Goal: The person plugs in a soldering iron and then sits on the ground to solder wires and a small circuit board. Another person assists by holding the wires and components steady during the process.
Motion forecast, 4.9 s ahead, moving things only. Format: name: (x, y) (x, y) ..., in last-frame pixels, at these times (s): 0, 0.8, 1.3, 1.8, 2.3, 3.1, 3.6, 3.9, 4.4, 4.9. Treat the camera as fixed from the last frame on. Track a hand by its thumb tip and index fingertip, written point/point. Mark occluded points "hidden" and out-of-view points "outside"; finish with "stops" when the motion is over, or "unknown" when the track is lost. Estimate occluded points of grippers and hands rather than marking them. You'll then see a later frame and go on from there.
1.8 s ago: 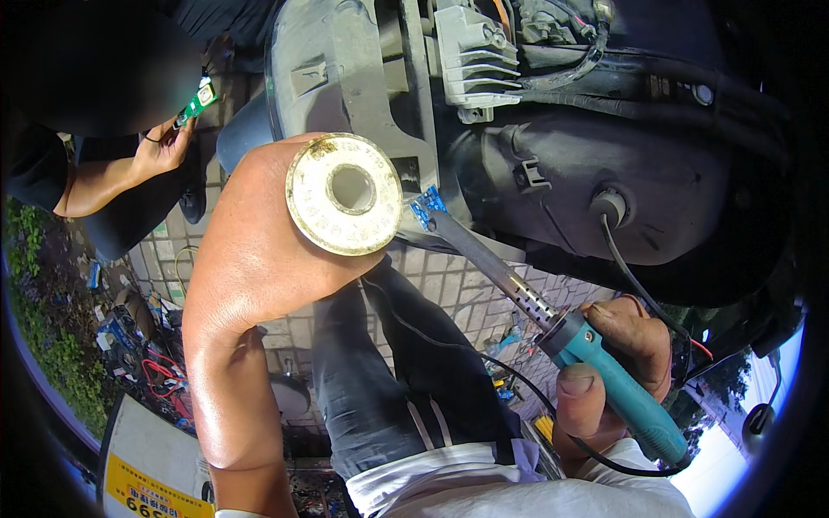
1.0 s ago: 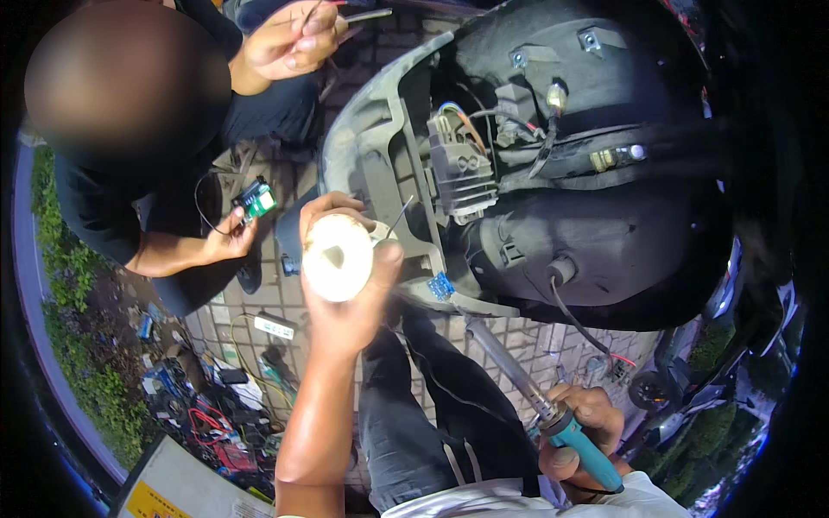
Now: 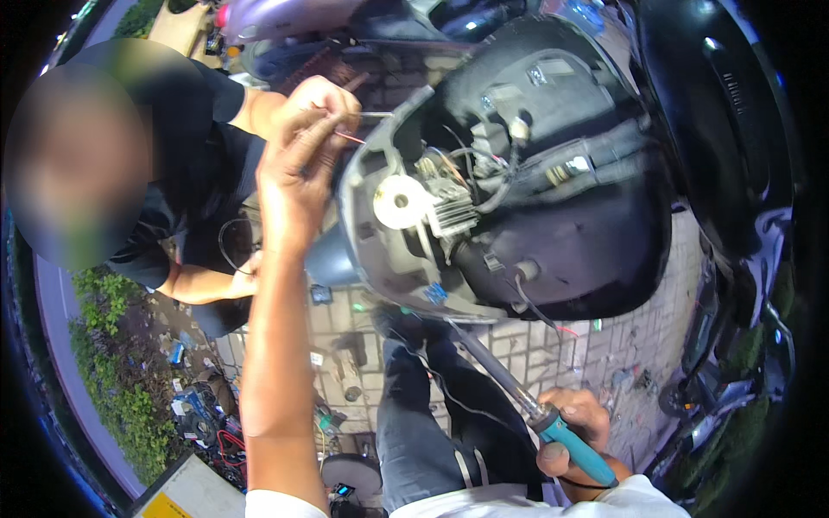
teal-handled soldering iron: (543, 418) (638, 412) (640, 402) (604, 365) (531, 303) (527, 299) (532, 296) (543, 290) (577, 293) (572, 289)
short red and black wire lead: (346, 137) (487, 343) (526, 375) (531, 371) (475, 330) (506, 331) (522, 329) (531, 330) (545, 332) (546, 326)
left hand: (340, 145)/(336, 121) (522, 364)/(496, 322) (495, 332)/(508, 328) (483, 332)/(498, 328) (488, 344)/(497, 335) (498, 359)/(492, 350) (518, 351)/(512, 344) (529, 347)/(524, 340) (530, 346)/(524, 337) (542, 343)/(536, 328)
right hand: (532, 454)/(567, 408) (633, 465)/(667, 419) (624, 453)/(674, 405) (619, 400)/(626, 357) (510, 339)/(535, 326) (514, 338)/(531, 308) (526, 339)/(543, 292) (534, 339)/(556, 289) (552, 333)/(594, 298) (552, 333)/(587, 294)

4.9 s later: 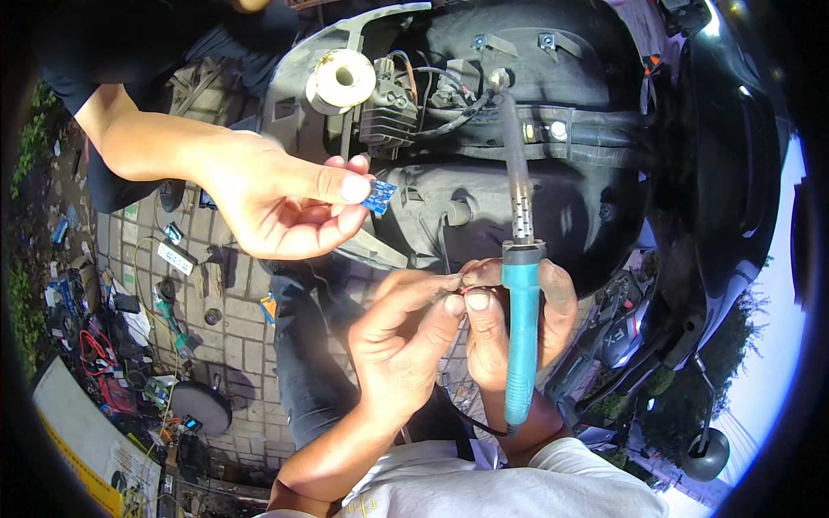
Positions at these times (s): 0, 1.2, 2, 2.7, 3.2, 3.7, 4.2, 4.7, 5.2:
teal-handled soldering iron: (522, 250) (540, 266) (552, 266) (570, 309) (602, 334) (629, 360) (671, 378) (703, 293) (619, 301)
short red and black wire lead: (462, 290) (472, 299) (469, 304) (426, 275) (406, 267) (407, 250) (402, 243) (406, 226) (407, 223)
left hand: (458, 307)/(456, 285) (453, 309)/(451, 293) (453, 308)/(445, 304) (416, 289)/(416, 280) (390, 260)/(396, 264) (400, 257)/(407, 263) (401, 253)/(404, 252) (404, 234)/(402, 236) (404, 231)/(401, 230)
right hand: (476, 297)/(542, 260) (473, 319)/(542, 288) (501, 329)/(542, 296) (564, 393)/(593, 320) (600, 395)/(590, 358) (612, 437)/(661, 369) (668, 456)/(716, 375) (701, 405)/(763, 357) (631, 433)/(711, 318)

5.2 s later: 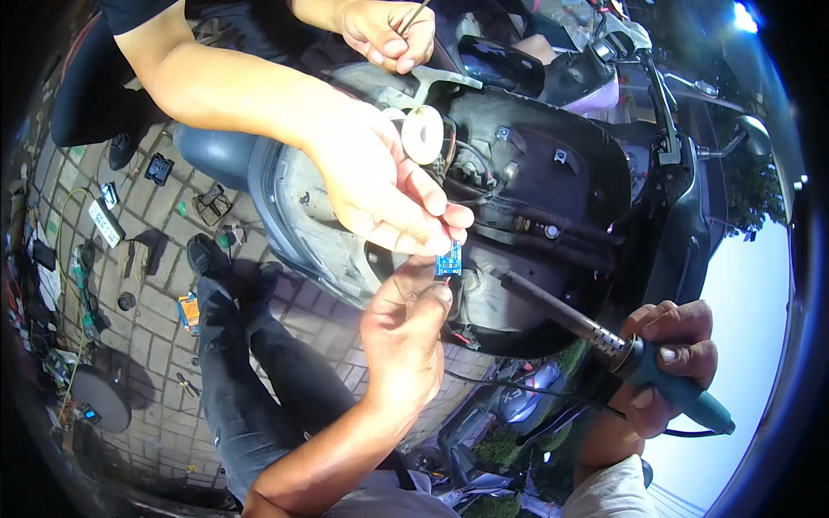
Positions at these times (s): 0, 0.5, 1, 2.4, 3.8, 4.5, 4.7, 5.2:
teal-handled soldering iron: (620, 351) (599, 352) (593, 346) (587, 349) (612, 311) (605, 312) stops
left hand: (442, 288)/(442, 287) (444, 286)/(448, 284) (442, 283)/(448, 281) (442, 280)/(452, 278) (443, 278)/(450, 275) (443, 279)/(451, 268) stops
right hand: (633, 408)/(663, 357) (608, 388)/(638, 359) (610, 383)/(638, 347) (598, 375)/(632, 351) (647, 350)/(656, 283) (641, 349)/(650, 285) (639, 351)/(651, 285) (638, 355)/(650, 287)

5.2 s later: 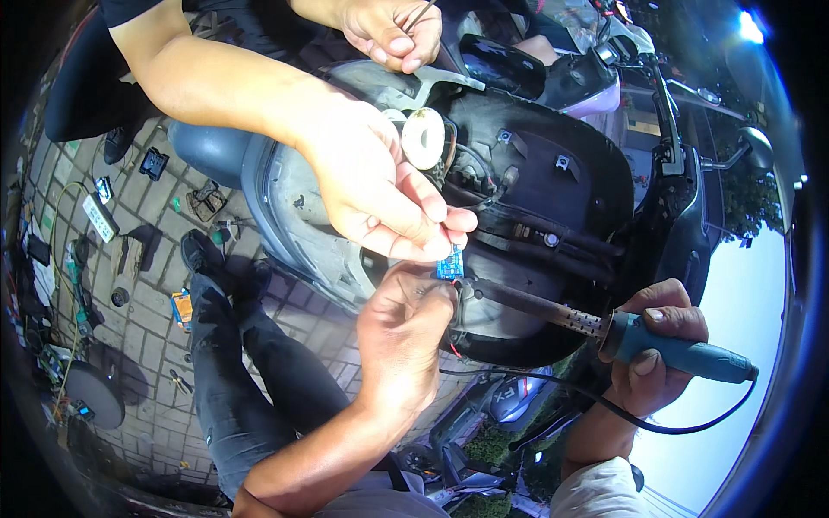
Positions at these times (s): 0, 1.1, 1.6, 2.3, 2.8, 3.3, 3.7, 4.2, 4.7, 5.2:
teal-handled soldering iron: (604, 332) (604, 330) (603, 330) (617, 327) (619, 329) (622, 329) (622, 327) (632, 327) stops
left hand: (439, 288)/(448, 276) (446, 284)/(452, 280) (447, 283)/(456, 292) (449, 287)/(455, 290) (452, 290)/(448, 293) (450, 295)/(454, 292) (449, 300)/(449, 299) (446, 312)/(444, 302) (440, 308)/(448, 285) (438, 306)/(437, 295)
right hand: (635, 375)/(650, 306) (635, 373)/(651, 307) (633, 372)/(652, 308) (650, 374)/(666, 309) (652, 370)/(664, 311) (652, 373)/(662, 310) (655, 368)/(665, 311) (665, 371)/(678, 312) stops

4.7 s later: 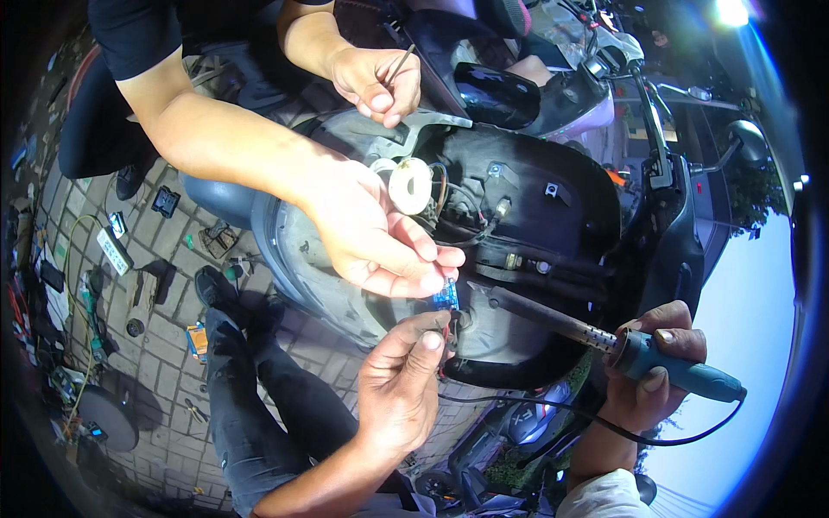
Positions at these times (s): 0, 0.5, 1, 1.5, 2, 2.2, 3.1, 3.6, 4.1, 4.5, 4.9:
teal-handled soldering iron: (617, 346) (617, 343) (623, 343) (624, 342) (628, 343) (631, 340) (640, 324) (639, 324) (641, 320) (655, 310) (634, 325)
short red and black wire lead: (452, 325) (440, 323) (440, 320) (441, 319) (442, 320) (444, 318) (457, 322) (453, 323) (457, 326) (459, 328) (470, 327)
left hand: (433, 339)/(441, 317) (432, 337)/(431, 327) (424, 332)/(429, 329) (429, 331)/(430, 318) (424, 331)/(428, 312) (430, 333)/(433, 316) (454, 343)/(443, 326) (445, 339)/(440, 324) (443, 343)/(446, 327) (449, 343)/(451, 331) (464, 346)/(466, 333)
right hand: (649, 388)/(663, 329) (651, 383)/(664, 325) (656, 384)/(671, 326) (656, 383)/(671, 327) (658, 383)/(670, 335) (661, 381)/(674, 333) (669, 374)/(692, 316) (666, 382)/(684, 324) (670, 375)/(691, 317) (682, 382)/(707, 321) (570, 381)/(615, 345)

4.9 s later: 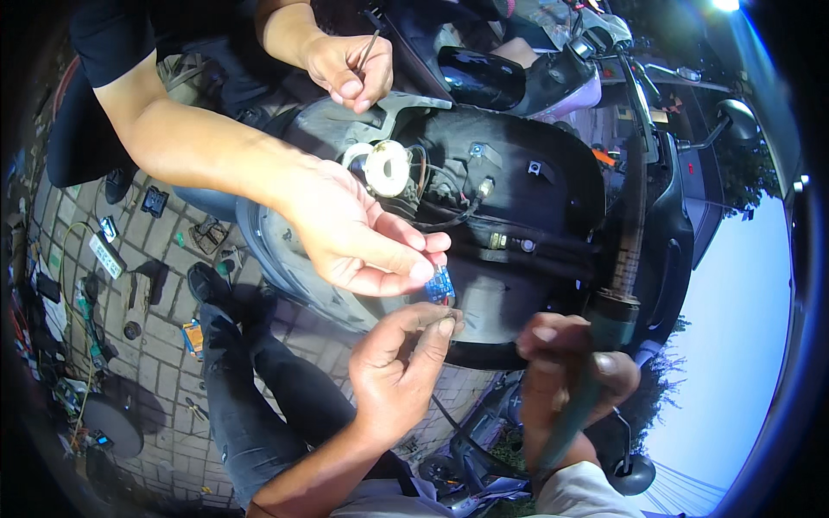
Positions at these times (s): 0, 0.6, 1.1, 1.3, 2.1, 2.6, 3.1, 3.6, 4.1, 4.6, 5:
teal-handled soldering iron: (615, 300) (514, 266) (510, 264) (507, 266) (528, 260) (663, 278) (597, 333) (622, 335) (605, 309) (571, 313) (562, 315)
short red and black wire lead: (448, 307) (449, 313) (448, 316) (448, 317) (443, 321) (433, 322) (435, 319) stops
left hand: (442, 326)/(445, 313) (444, 332)/(441, 319) (443, 335)/(438, 319) (442, 331)/(437, 321) (435, 331)/(432, 324) (422, 328)/(429, 324) (422, 317)/(430, 316) stops
right hand: (552, 360)/(596, 321) (458, 325)/(493, 304) (457, 324)/(482, 306) (459, 320)/(480, 304) (468, 323)/(508, 297) (641, 405)/(668, 312) (636, 390)/(648, 315) (629, 386)/(666, 343) (658, 357)/(684, 278) (617, 346)/(669, 279) (610, 342)/(665, 284)

